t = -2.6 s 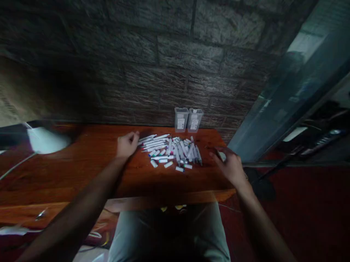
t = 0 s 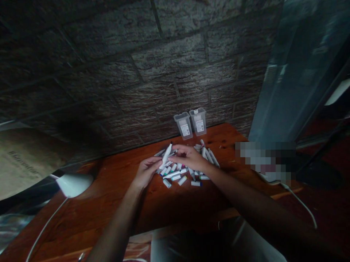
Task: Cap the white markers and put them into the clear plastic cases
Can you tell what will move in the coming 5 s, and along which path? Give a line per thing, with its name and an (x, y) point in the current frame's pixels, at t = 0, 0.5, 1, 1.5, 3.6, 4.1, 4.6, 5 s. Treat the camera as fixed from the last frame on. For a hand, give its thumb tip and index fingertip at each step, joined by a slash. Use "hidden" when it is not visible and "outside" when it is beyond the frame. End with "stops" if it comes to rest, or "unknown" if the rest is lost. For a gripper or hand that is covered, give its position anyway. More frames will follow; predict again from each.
white marker: (166, 154) (169, 151) (164, 162) (153, 159) (98, 183) (98, 182) (99, 180) (99, 179)
left hand: (163, 163)/(163, 160) (161, 157)/(165, 159) (164, 163)/(163, 166) (156, 157)/(157, 157) (102, 180)/(97, 185) unknown
right hand: (169, 160)/(167, 153) (176, 154)/(172, 147) (172, 168)/(161, 167) (180, 146)/(183, 152) (186, 152)/(196, 152) stops

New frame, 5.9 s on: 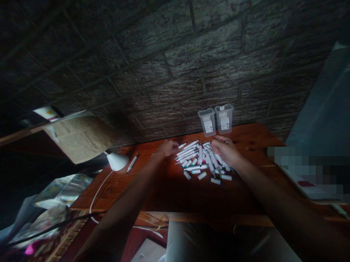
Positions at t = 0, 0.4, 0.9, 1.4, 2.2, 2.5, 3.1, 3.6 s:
white marker with red tip: (181, 146) (179, 136) (193, 142) (195, 144) (181, 145) (180, 145) (179, 147) (144, 163)
left hand: (179, 149)/(180, 150) (178, 141)/(178, 137) (194, 150)/(194, 145) (193, 148)/(193, 145) (184, 141)/(183, 149) (183, 142)/(184, 147) (182, 146)/(185, 143) (148, 159)/(145, 162)
right hand: (211, 144)/(221, 146) (208, 139)/(214, 143) (198, 146)/(197, 140) (201, 141)/(203, 145) (197, 149)/(195, 142) (202, 143)/(202, 142) stops

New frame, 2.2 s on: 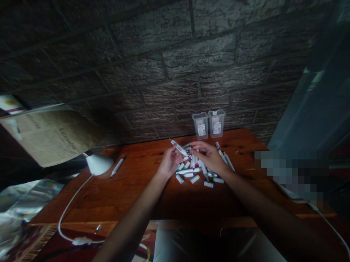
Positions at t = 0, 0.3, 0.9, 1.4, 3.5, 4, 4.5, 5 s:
white marker with red tip: (179, 148) (178, 148) (177, 150) (132, 167) hidden (121, 166) stops
white marker: hidden hidden hidden (183, 149) (183, 149) (183, 149) (185, 146) (189, 140)
left hand: (178, 144)/(177, 152) (177, 144)/(178, 150) (176, 149)/(179, 146) (137, 162)/(133, 165) unknown
right hand: (191, 152)/(189, 145) (196, 147)/(196, 145) (199, 146)/(198, 146) (197, 147)/(197, 148) (197, 149)/(196, 150) (197, 148)/(196, 150) (199, 145)/(197, 148) (199, 144)/(197, 143)

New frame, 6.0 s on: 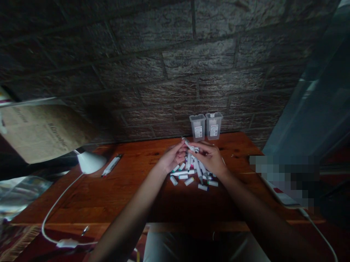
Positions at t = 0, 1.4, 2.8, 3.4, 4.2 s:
white marker: (190, 146) (189, 160) (157, 157) (118, 169) (115, 169)
left hand: (186, 141)/(187, 146) (190, 156)/(188, 157) (158, 157)/(159, 159) (121, 167)/(117, 169) (117, 166)/(112, 168)
right hand: (191, 153)/(188, 145) (194, 149)/(192, 147) (194, 147)/(193, 149) stops

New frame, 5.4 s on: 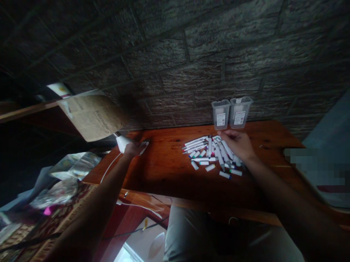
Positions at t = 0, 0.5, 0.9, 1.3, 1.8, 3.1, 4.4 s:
right hand: (219, 133)/(218, 136) (212, 140)/(213, 142) (206, 144)/(210, 144) (210, 139)/(211, 139) (214, 135)/(216, 136) (212, 134)/(214, 133) (212, 130)/(210, 130)

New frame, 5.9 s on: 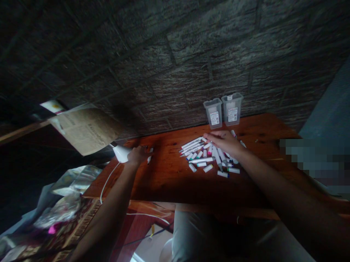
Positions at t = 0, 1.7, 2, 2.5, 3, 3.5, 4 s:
white marker: (150, 155) (144, 150) (142, 155) (142, 155) (142, 155) (142, 155) hidden
white marker: hidden hidden (211, 147) (206, 131) (195, 140) (179, 145) hidden
left hand: (152, 155)/(148, 156) (147, 148)/(138, 144) (174, 143)/(171, 138) (192, 138)/(194, 148) (195, 135)/(194, 139) (178, 140)/(180, 137) unknown
right hand: (203, 135)/(204, 141) (211, 153)/(216, 152) (213, 153)/(215, 153) (205, 136)/(206, 131) (202, 147)/(193, 147) (206, 136)/(204, 137) (206, 138)/(205, 140)

